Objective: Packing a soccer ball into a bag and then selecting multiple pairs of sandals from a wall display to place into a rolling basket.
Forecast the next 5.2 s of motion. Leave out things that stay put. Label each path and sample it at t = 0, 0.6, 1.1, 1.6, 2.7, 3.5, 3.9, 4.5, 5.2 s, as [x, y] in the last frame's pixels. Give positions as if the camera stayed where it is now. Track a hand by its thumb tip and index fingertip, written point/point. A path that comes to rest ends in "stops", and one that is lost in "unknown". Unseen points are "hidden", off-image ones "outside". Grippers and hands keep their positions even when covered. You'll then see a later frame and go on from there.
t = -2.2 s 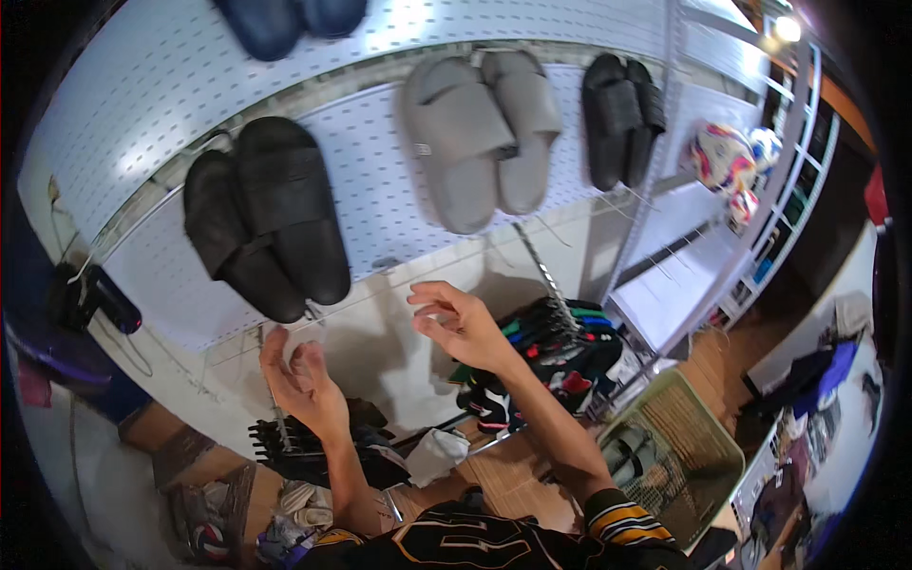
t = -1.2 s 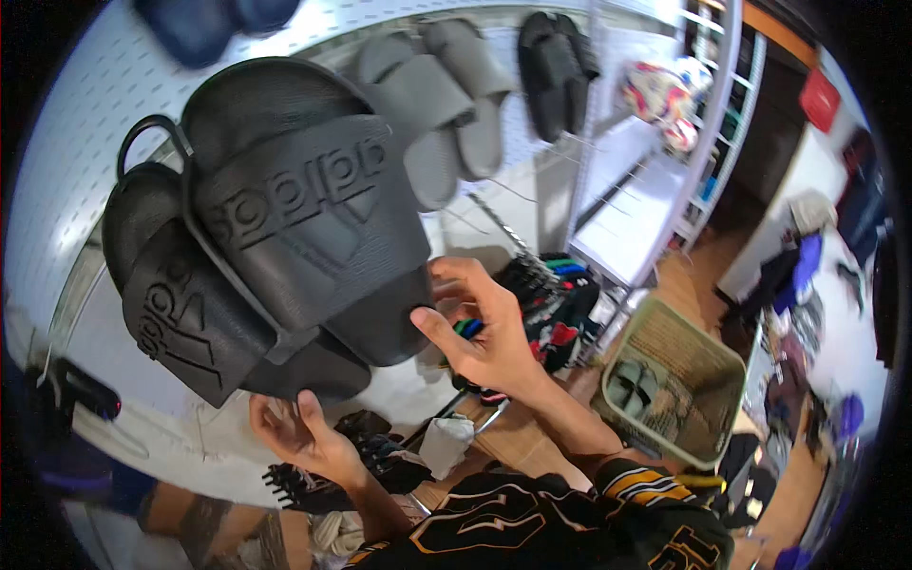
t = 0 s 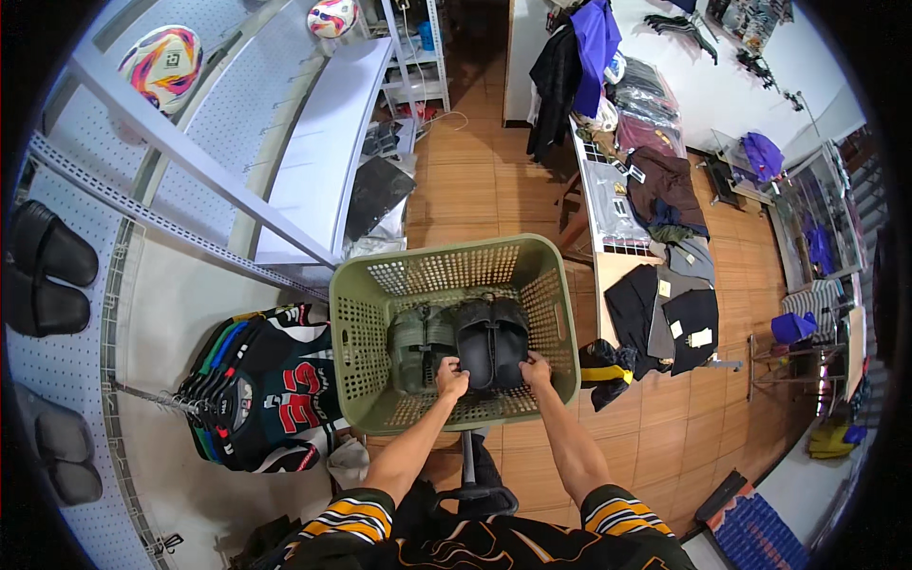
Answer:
pair of black Adidas logo slides: [492, 343] [479, 331] [418, 418] [418, 418] hidden hidden hidden hidden hidden
pair of gray slides: [57, 449] [57, 449] [57, 449] hidden [468, 339] [492, 339] [494, 338] [488, 348] [488, 348]
left hand: [467, 373]/[457, 361] [450, 383]/[449, 371] [199, 484]/[191, 473] [101, 488]/[78, 491] [423, 381]/[411, 357] [477, 371]/[466, 360] [428, 394]/[425, 379] [115, 372]/[107, 356] [79, 329]/[57, 329]
right hand: [522, 366]/[531, 351] [479, 350]/[480, 339] [183, 399]/[182, 386] [83, 444]/[65, 392] [517, 359]/[526, 335] [516, 351]/[528, 339] [483, 362]/[495, 346] [140, 286]/[142, 264] [105, 251]/[107, 218]

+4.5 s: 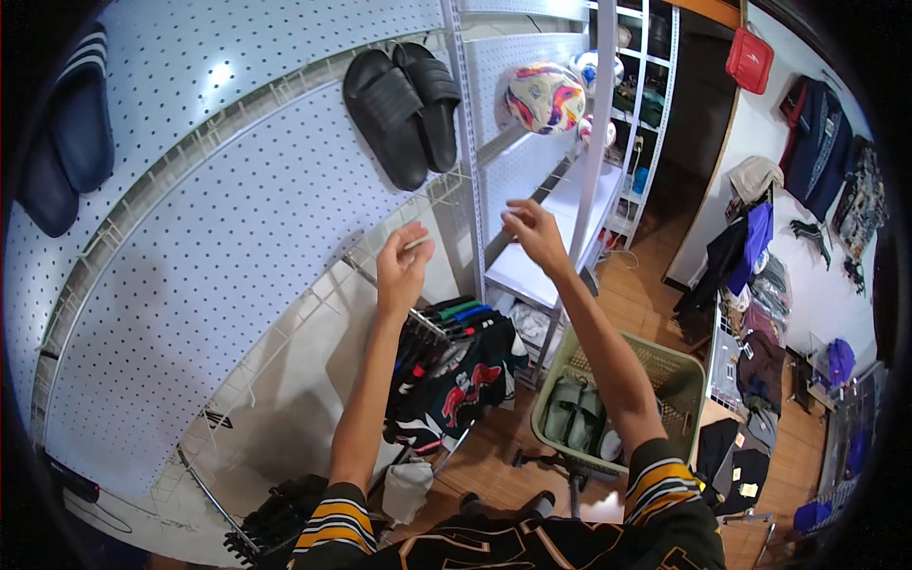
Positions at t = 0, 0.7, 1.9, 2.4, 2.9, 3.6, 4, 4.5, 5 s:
pair of black ribbed slides: [403, 113] [410, 115] [620, 380] [569, 409] [577, 405] stops
pair of navy slides with white stripes: [66, 135] [66, 135] [66, 135] [66, 135] [66, 135] [66, 135] [66, 135] [67, 161] [83, 125]
left hand: [429, 244]/[422, 228] [411, 186]/[381, 161] [584, 399]/[581, 382] [540, 428]/[536, 414] [564, 433]/[557, 420] [322, 542]/[306, 521] [102, 502]/[79, 477] unknown
right hand: [507, 217]/[507, 206] [463, 167]/[467, 148] [632, 410]/[640, 407] [587, 435]/[592, 429] [589, 426]/[595, 419] [308, 432]/[301, 418] [119, 285]/[118, 270] [107, 119]/[126, 109] [87, 116]/[112, 87]

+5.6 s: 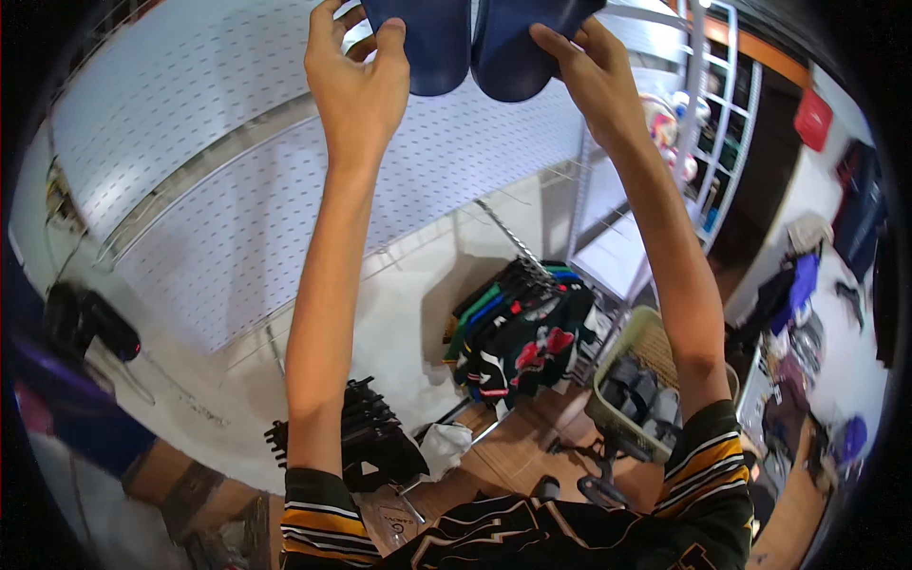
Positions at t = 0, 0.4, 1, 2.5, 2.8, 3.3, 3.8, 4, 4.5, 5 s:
pair of gray slides: [664, 413] [664, 413] [664, 413] [676, 447] [660, 470] [619, 523] [583, 555] [575, 564] outside outside
pair of black ribbed slides: [628, 388] [628, 388] [628, 388] [625, 394] [615, 410] [608, 438] [638, 476] [645, 495] [657, 552] outside
pair of navy slides with white stripes: [477, 36] [698, 259] [650, 405] [651, 420] [638, 439] [615, 478] [609, 508] [610, 524] outside outside
olive green rolling basket: [653, 385] [653, 385] [653, 385] [668, 409] [657, 432] [633, 471] [624, 515] [623, 533] outside outside
left hand: [398, 18]/outside [653, 283]/[650, 253] [628, 408]/[628, 393] [559, 512]/[558, 502] [531, 517]/[538, 508] [481, 470]/[481, 455] [510, 417]/[513, 405] [540, 410]/[542, 398] [603, 442]/[610, 439] [629, 504]/[641, 493]
right hand: [543, 30]/[537, 14] [713, 312]/[724, 293] [657, 435]/[664, 427] [585, 516]/[597, 508] [554, 527]/[567, 522] unknown

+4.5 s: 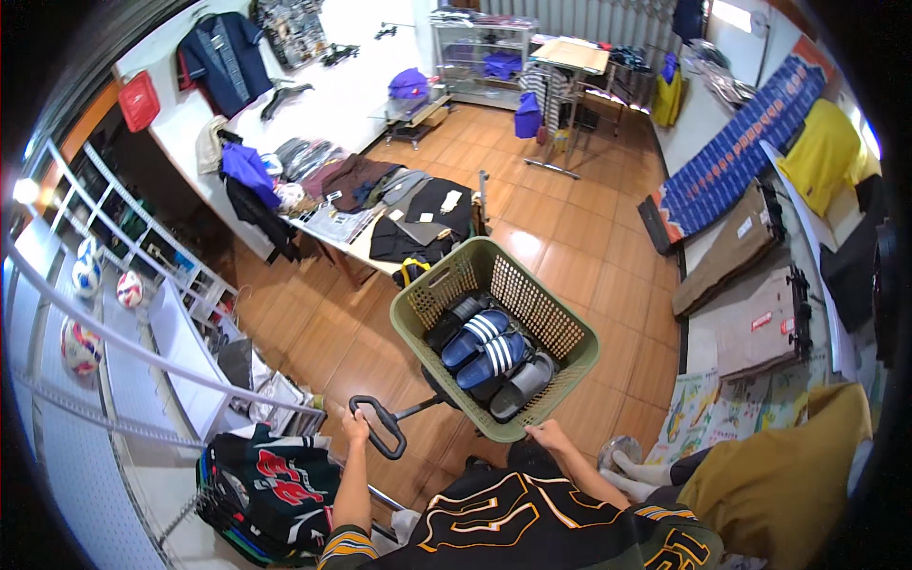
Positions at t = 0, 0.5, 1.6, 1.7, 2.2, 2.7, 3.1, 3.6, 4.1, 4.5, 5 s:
pair of gray slides: [523, 386] [568, 342] [597, 202] [593, 191] [579, 161] [555, 132] [529, 124] [488, 108] [446, 102] [422, 97] [398, 94]
pair of black ribbed slides: [455, 322] [505, 278] [535, 180] [532, 172] [523, 151] [507, 132] [486, 130] [459, 121] [424, 117] [398, 112] [372, 108]
pair of navy slides with white stripes: [484, 349] [532, 309] [565, 192] [561, 183] [550, 158] [531, 135] [506, 130] [473, 119] [433, 113] [408, 107] [384, 103]
olive green rolling basket: [494, 338] [542, 295] [569, 180] [566, 171] [555, 146] [533, 123] [507, 117] [469, 107] [429, 103] [405, 98] [380, 96]
left hand: [351, 414]/[347, 407] [411, 367]/[399, 356] [538, 275]/[518, 278] [543, 265]/[522, 269] [557, 226]/[531, 235] [554, 190]/[531, 205] [552, 175]/[536, 191] [535, 152]/[518, 152] [496, 145]/[479, 141] [462, 137]/[447, 135] [432, 126]/[420, 127]
right hand: [521, 427]/[524, 436] [572, 379]/[572, 391] [571, 279]/[576, 273] [575, 266]/[581, 262] [582, 230]/[586, 226] [576, 190]/[578, 188] [569, 170]/[568, 166] [543, 141]/[541, 138] [501, 122]/[499, 121] [469, 117]/[468, 117] [438, 115]/[438, 114]

